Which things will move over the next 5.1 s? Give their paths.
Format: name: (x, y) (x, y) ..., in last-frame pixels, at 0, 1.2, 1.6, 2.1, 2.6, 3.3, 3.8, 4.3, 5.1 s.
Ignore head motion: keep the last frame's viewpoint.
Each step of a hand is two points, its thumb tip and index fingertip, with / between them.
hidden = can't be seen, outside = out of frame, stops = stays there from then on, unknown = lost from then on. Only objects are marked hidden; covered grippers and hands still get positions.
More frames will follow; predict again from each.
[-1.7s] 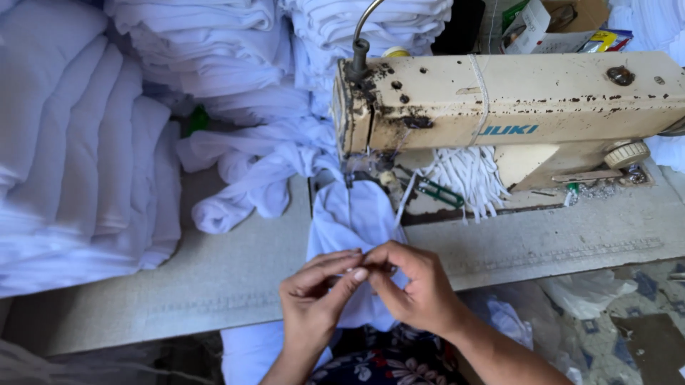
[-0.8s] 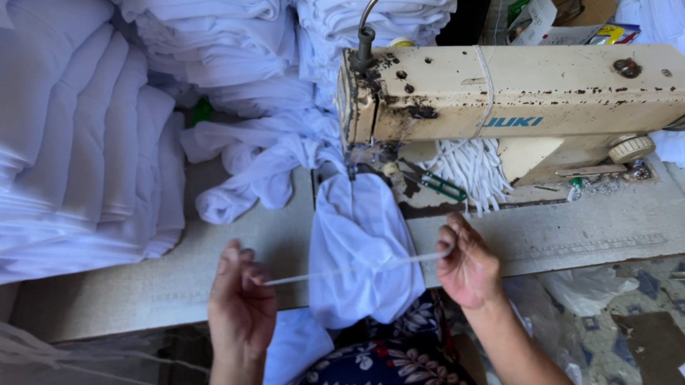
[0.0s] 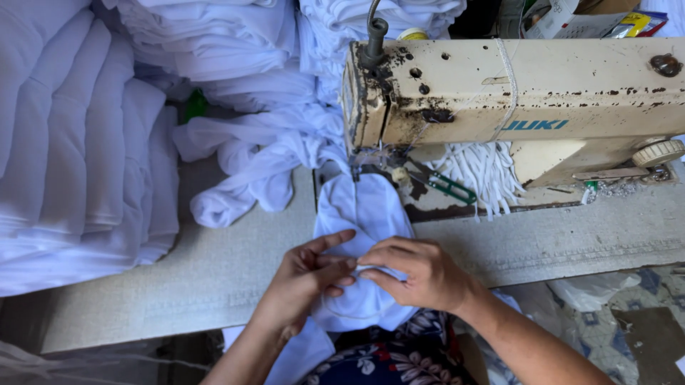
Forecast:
white elastic loop: (362, 269) (364, 224) (359, 203) hidden hidden hidden hidden hidden hidden
white fabric garment piece: (362, 237) (362, 237) (366, 243) (366, 246) (384, 255) (322, 256) (322, 252) (319, 261) (256, 235)
green thread snips: (446, 185) (446, 185) (446, 185) (446, 185) (446, 185) (436, 171) (383, 179) (428, 167) (463, 175)
left hand: (354, 265)/(353, 235) (357, 198)/(356, 187) (337, 194)/(350, 188) (346, 184)/(350, 183) (393, 210)/(369, 172) (353, 201)/(356, 188) (354, 202)/(365, 190) (340, 239)/(350, 198) (363, 213)/(351, 209)
right hand: (362, 272)/(361, 263) (370, 202)/(364, 196) (380, 186)/(361, 185) (384, 191)/(376, 183) (589, 201)/(576, 189) (446, 177)/(440, 167) (384, 191)/(386, 182) (419, 184)/(430, 149) (347, 295)/(356, 287)

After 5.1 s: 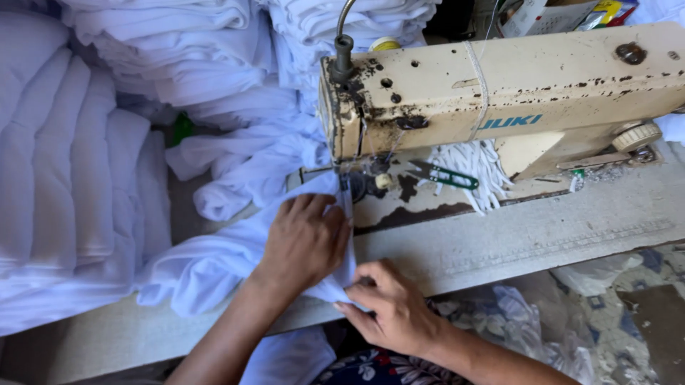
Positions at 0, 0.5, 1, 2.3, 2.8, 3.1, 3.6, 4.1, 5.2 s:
white fabric garment piece: (241, 257) (299, 269) (263, 264) (258, 254) (295, 264) (272, 252) (256, 234) (265, 231) (274, 248)
left hand: (351, 223)/(339, 219) (362, 331)/(381, 302) (340, 258)/(357, 237) (345, 229)/(339, 228) (361, 328)/(384, 292) (339, 260)/(346, 247) (331, 217)/(339, 206) (357, 279)/(353, 265) (344, 261)/(356, 242)
right hand: (339, 305)/(348, 297) (383, 297)/(375, 256) (361, 300)/(358, 296) (359, 307)/(358, 296) (381, 296)/(366, 275) (365, 295)/(362, 294) (353, 237)/(350, 236) (344, 285)/(343, 276) (364, 300)/(358, 299)

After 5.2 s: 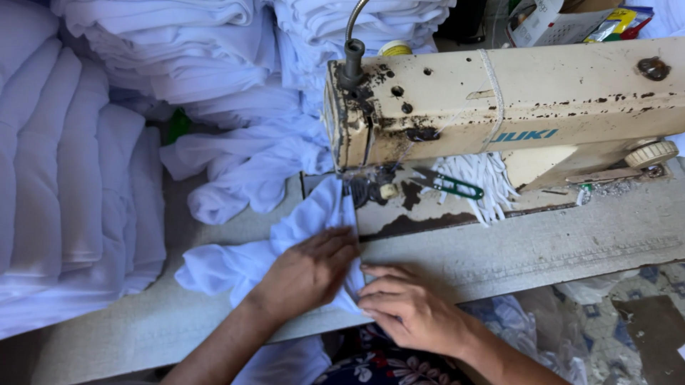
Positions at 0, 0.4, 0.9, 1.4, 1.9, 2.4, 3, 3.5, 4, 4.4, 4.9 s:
white fabric garment piece: (273, 251) (265, 221) (288, 256) (270, 254) (254, 229) (269, 247) (249, 195) (261, 213) stops
white fabric garment piece: (284, 361) (284, 361) (284, 361) (284, 361) (284, 361) (284, 361) (284, 361) (284, 361) (276, 384) (282, 376) outside
left hand: (345, 268)/(358, 248) (335, 230)/(341, 215) (375, 353)/(361, 337) (342, 264)/(359, 244) (322, 232)/(338, 224) (343, 263)/(357, 243) (320, 200)/(330, 191) (306, 366)/(309, 354) (310, 349)/(304, 330) (243, 363)/(246, 357) outside
right hand: (365, 310)/(359, 307) (360, 250)/(355, 249) (369, 315)/(358, 302) (365, 318)/(358, 307) (354, 243)/(348, 242) (362, 307)/(352, 300) (337, 235)/(323, 219) (340, 359)/(326, 329) (322, 366)/(309, 332) (327, 318)/(329, 317) outside

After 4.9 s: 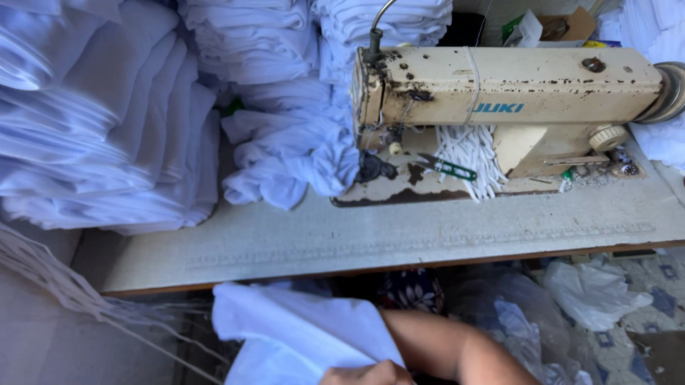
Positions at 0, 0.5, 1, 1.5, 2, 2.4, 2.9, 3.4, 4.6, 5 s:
white fabric garment piece: (305, 332) (267, 326) (304, 321) (335, 282) (380, 241) (373, 234) (370, 219) stops
white elastic loop: hidden hidden hidden hidden hidden hidden (402, 184) (360, 252) (374, 243) (368, 221)
left hand: (382, 369)/(387, 368) (165, 338)/(181, 297) (360, 334)/(384, 298) (363, 299)/(359, 251) (360, 197)/(360, 196) (350, 163)/(350, 161) (366, 205)/(369, 191) (324, 249)/(329, 252) (374, 244)/(381, 226) (369, 219)/(374, 209)
right hand: (312, 343)/(300, 331) (375, 306)/(362, 291) (326, 325)/(302, 315) (378, 304)/(366, 280) (383, 191)/(391, 192) (376, 161)/(391, 167) (405, 183)/(402, 181) (389, 258)/(381, 252) (370, 251)/(380, 242) (372, 218)/(369, 213)

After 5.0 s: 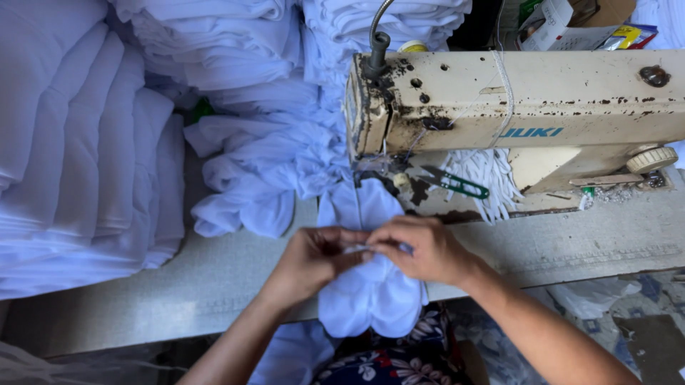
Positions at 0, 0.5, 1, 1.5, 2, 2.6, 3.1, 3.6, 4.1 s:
green thread snips: (459, 184) (459, 184) (459, 184) (459, 184) (460, 183) (459, 184) (446, 176) (381, 183) (453, 184)
white fabric garment piece: (366, 267) (366, 267) (371, 257) (366, 258) (372, 255) (380, 260) (333, 262) (335, 261) (340, 255)
white elastic loop: (366, 250) (363, 227) (367, 218) (359, 204) hidden hidden hidden hidden hidden
left hand: (368, 250)/(373, 235) (356, 204)/(353, 200) (355, 203)/(359, 194) (336, 200)/(349, 193) (355, 211)/(361, 186) (386, 210)/(371, 175) (350, 200)/(350, 195) (359, 198)/(370, 197) (367, 259)/(360, 244)
right hand: (371, 246)/(368, 241) (362, 206)/(362, 204) (372, 203)/(368, 201) (378, 196)/(365, 198) (453, 188)/(456, 173) (542, 183)/(540, 176) (453, 175)/(449, 166) (382, 191)/(406, 200) (379, 257)/(370, 212)

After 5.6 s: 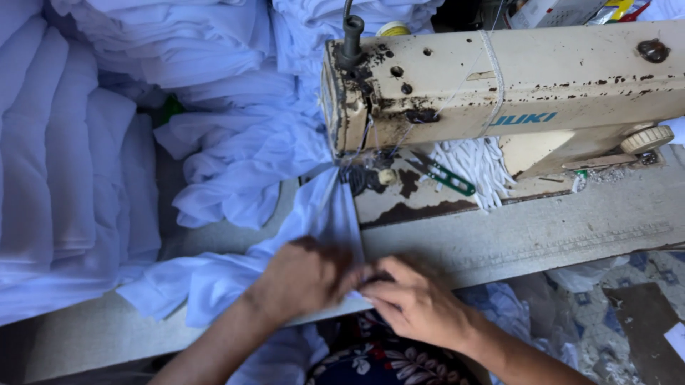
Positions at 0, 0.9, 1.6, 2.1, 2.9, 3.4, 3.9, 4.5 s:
white fabric garment piece: (246, 267) (210, 253) (244, 255) (279, 255) (231, 246) (235, 258) (283, 258) (261, 244)
left hand: (365, 275)/(347, 265) (312, 206)/(315, 196) (358, 270)/(344, 266) (373, 318)/(353, 307) (318, 208)/(322, 196) (348, 225)/(338, 214) (365, 327)/(385, 288) (334, 248)/(355, 231)
right hand: (371, 297)/(362, 292) (348, 209)/(339, 204) (379, 288)/(377, 298) (377, 299)/(366, 294) (349, 211)/(342, 208) (343, 305)/(349, 298) (381, 286)/(368, 268) (364, 290)/(358, 284)

